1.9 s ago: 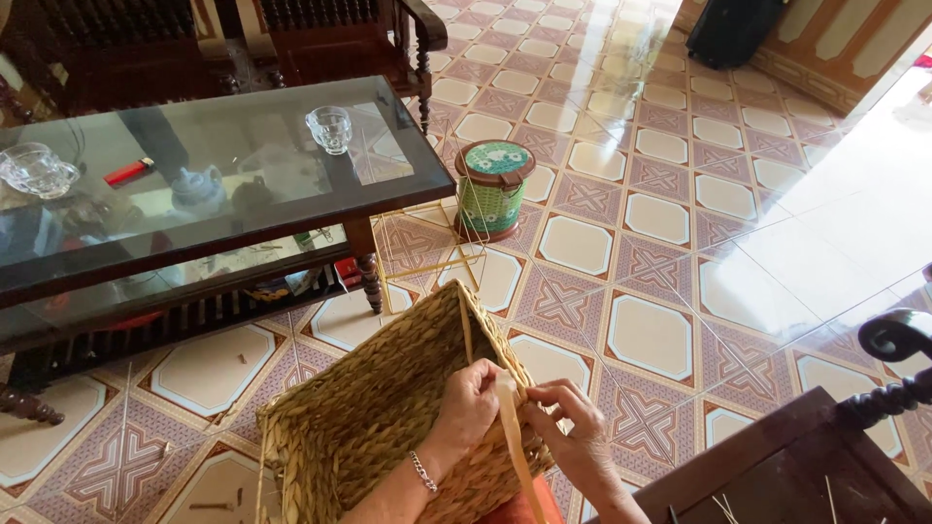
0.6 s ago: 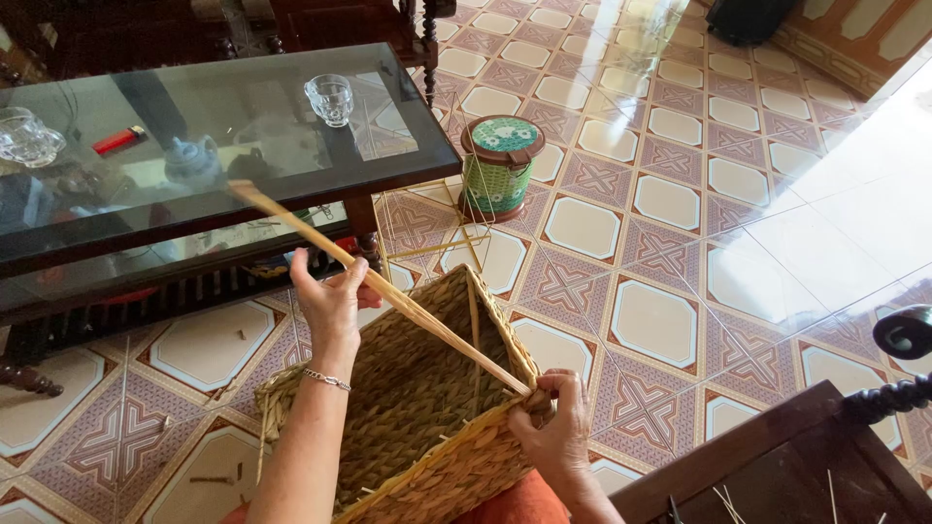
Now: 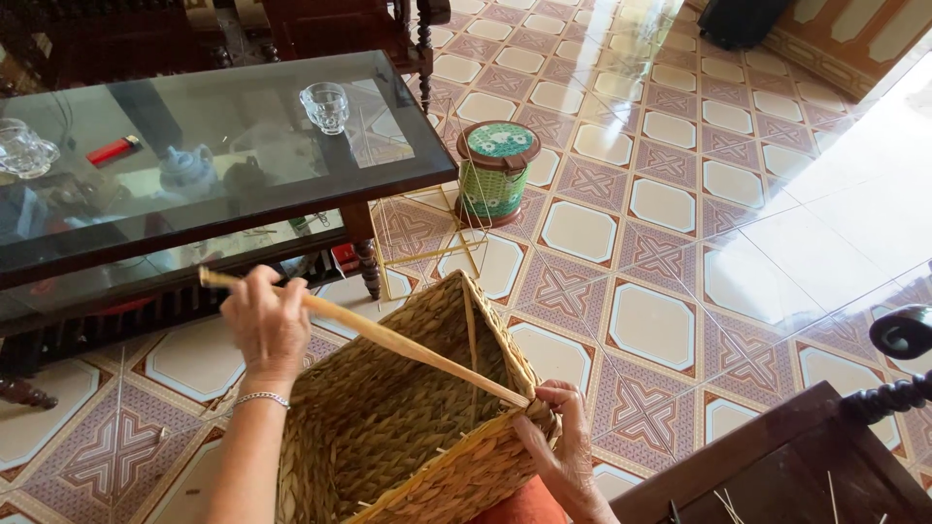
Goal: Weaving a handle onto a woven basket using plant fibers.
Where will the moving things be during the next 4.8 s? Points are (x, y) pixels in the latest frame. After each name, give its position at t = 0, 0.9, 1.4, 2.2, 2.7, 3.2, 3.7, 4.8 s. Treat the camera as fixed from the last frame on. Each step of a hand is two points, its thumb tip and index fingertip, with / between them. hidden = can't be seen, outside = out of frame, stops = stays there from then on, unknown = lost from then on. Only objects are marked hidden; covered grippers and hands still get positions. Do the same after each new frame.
long flat plant fiber strip: (371, 333) (395, 317) (425, 295) (443, 276) (403, 300) (430, 280) (415, 295) (485, 296)
left hand: (308, 284)/(301, 288) (497, 377)/(498, 375) (511, 400)/(508, 379) (505, 395)/(513, 388) (507, 391)/(502, 384) (518, 408)/(508, 396) (516, 402)/(515, 394) (517, 416)/(504, 409)
right hand: (520, 420)/(538, 396) (521, 418)/(545, 411) (522, 418)/(543, 421) (519, 417)/(539, 414) (520, 416)/(539, 417) (523, 416)/(540, 414) (524, 419)/(535, 414) (549, 475)/(552, 472)

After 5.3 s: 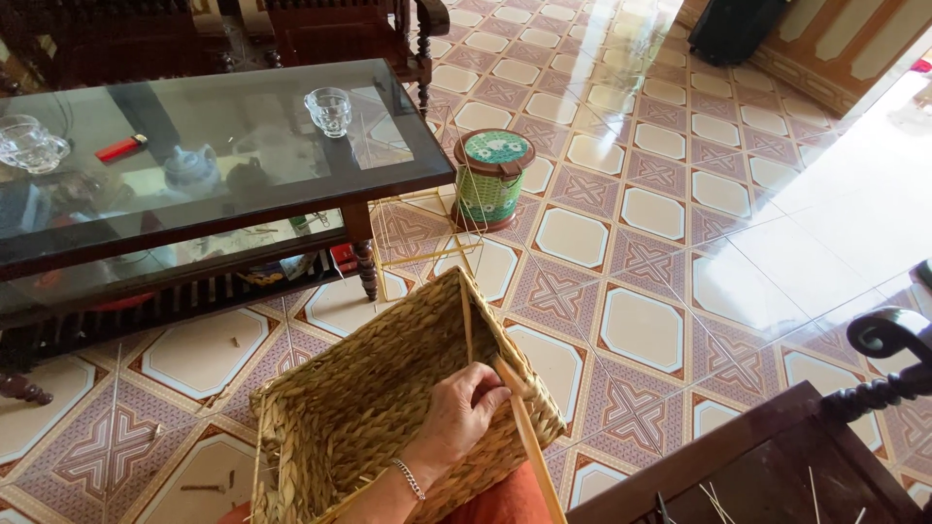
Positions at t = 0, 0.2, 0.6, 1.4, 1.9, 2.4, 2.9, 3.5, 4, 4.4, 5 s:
long flat plant fiber strip: (536, 458) (539, 461) (531, 461) (507, 457) (478, 419) (394, 341) (372, 341) (397, 390) (404, 402) (415, 390) (408, 403)
left hand: (509, 392)/(498, 388) (507, 391)/(503, 384) (509, 393)/(498, 387) (507, 406)/(503, 386) (462, 349)/(469, 370) (325, 298)/(321, 300) (302, 313)/(294, 293) (471, 369)/(477, 380) (497, 401)/(496, 389) stops

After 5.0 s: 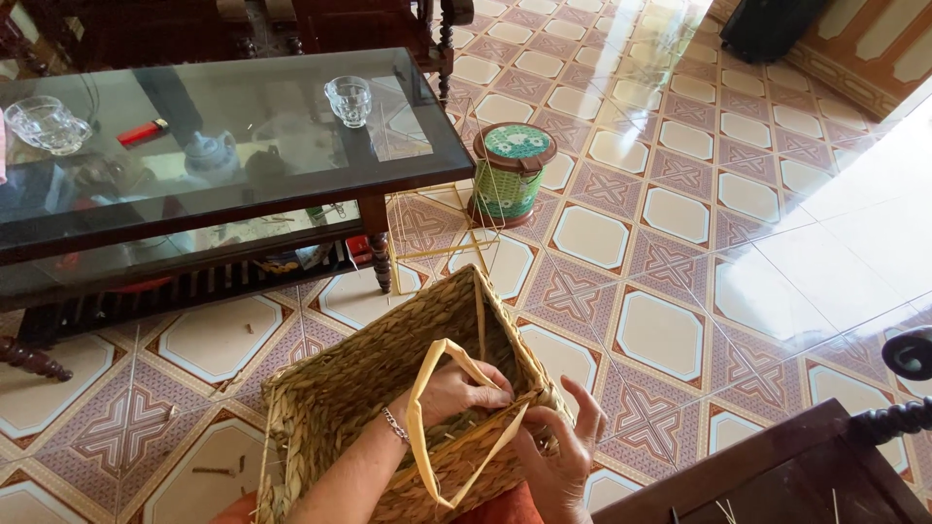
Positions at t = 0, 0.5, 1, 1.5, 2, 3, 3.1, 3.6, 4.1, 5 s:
long flat plant fiber strip: (415, 405) (413, 397) (448, 411) (533, 474) (525, 453) (510, 418) (514, 418) (518, 436) (487, 410) (378, 309)
left hand: (509, 402)/(511, 398) (504, 384)/(506, 388) (518, 402)/(514, 406) (508, 408)/(514, 404) (474, 445)/(468, 400) (460, 425)/(451, 413) (460, 426)/(452, 415) (514, 396)/(524, 364) (467, 338)/(491, 357) (317, 271)/(280, 254)
right hand: (518, 429)/(528, 417) (522, 434)/(531, 435) (541, 496)/(553, 503) unknown

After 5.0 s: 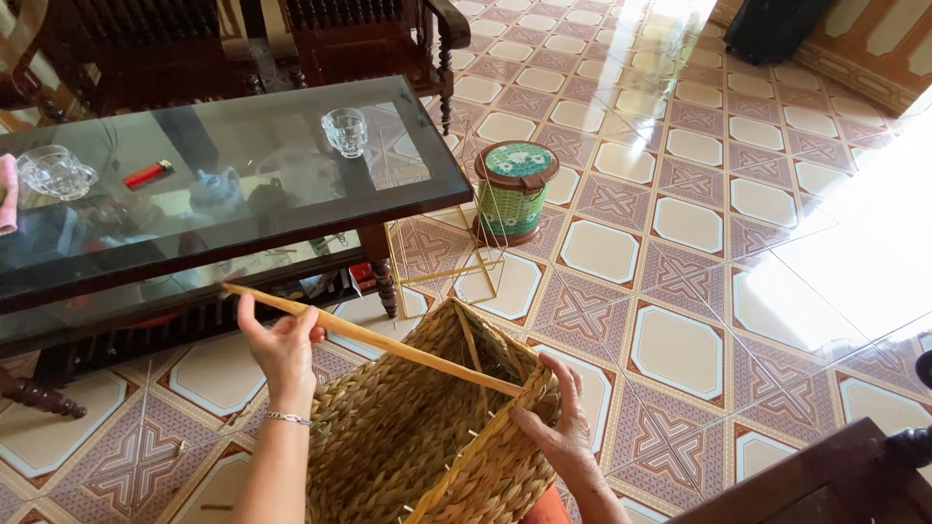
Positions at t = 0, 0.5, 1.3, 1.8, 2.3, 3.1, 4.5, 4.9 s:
long flat plant fiber strip: (379, 342) (403, 355) (455, 378) (454, 380) (455, 384) (535, 473) (494, 446) (382, 349)
left hand: (316, 307)/(278, 292) (338, 316)/(358, 331) (503, 405)/(503, 392) (505, 396)/(508, 386) (501, 382)/(501, 380) (509, 402)/(510, 388) (473, 383)/(487, 383) (367, 334)/(373, 338)
right hand: (515, 409)/(541, 354) (514, 413)/(547, 356) (515, 415)/(556, 369) (516, 418)/(535, 412) (518, 424)/(525, 415) (566, 506)/(568, 499) (535, 396)/(558, 348) (512, 410)/(551, 347)

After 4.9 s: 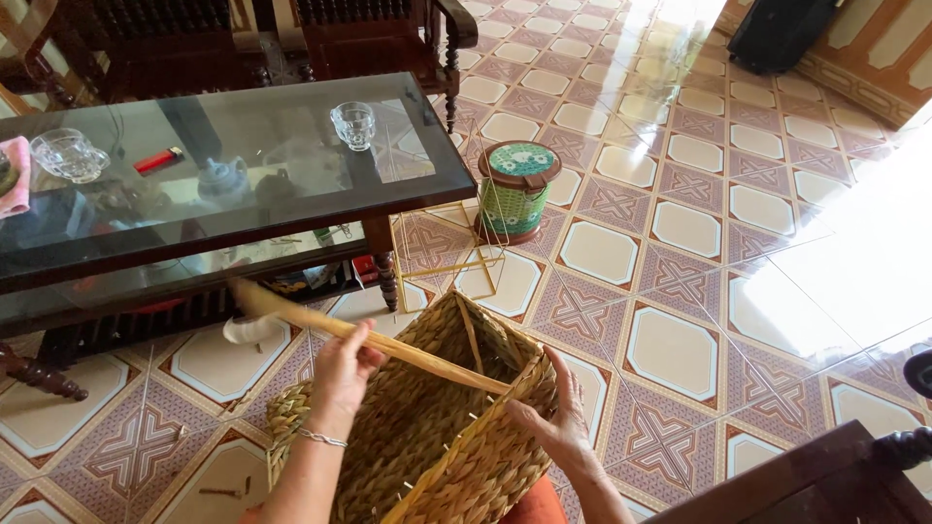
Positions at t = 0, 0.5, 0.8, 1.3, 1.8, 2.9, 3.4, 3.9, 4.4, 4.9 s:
long flat plant fiber strip: (383, 344) (374, 357) (373, 354) (437, 380) (461, 381) (488, 391) (519, 461) (512, 470) (510, 456) (473, 460)
left hand: (368, 328)/(374, 332) (310, 321)/(238, 286) (308, 345)/(302, 319) (426, 344)/(438, 357) (494, 393)/(490, 378) (498, 397)/(502, 399) (495, 408)/(500, 393) (497, 416)/(492, 419) (498, 411)/(489, 412) (487, 397)/(487, 414)
right hand: (509, 406)/(549, 347) (508, 409)/(548, 348) (506, 404)/(550, 348) (511, 408)/(551, 349) (505, 406)/(552, 351) (512, 430)/(522, 420) unknown

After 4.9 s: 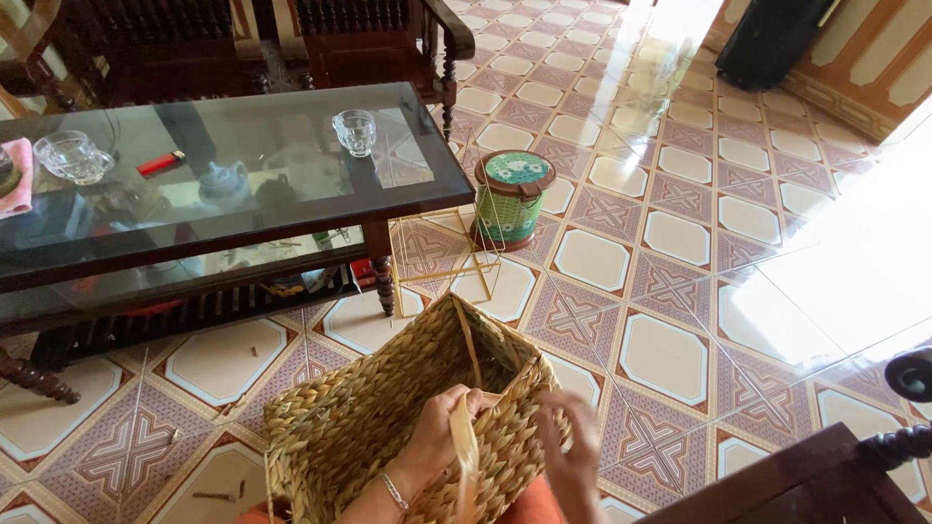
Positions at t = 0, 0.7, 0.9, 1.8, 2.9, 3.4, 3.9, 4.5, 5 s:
long flat plant fiber strip: (467, 458) (436, 452) (426, 451) (380, 359) (434, 348) (451, 348) (471, 349) (491, 408) (503, 474)
left hand: (482, 396)/(481, 414) (446, 386)/(463, 401) (437, 385)/(461, 406) (345, 355)/(339, 328) (477, 400)/(477, 385) (482, 409)/(483, 395) (479, 406)/(478, 388) (482, 410)/(484, 394) (484, 407)/(482, 398)
right hand: (535, 422)/(541, 410) (546, 381)/(554, 374) (547, 377)/(554, 363) (489, 417)/(558, 363) (491, 419)/(560, 365) (492, 419)/(559, 365) (496, 430)/(540, 395) unknown

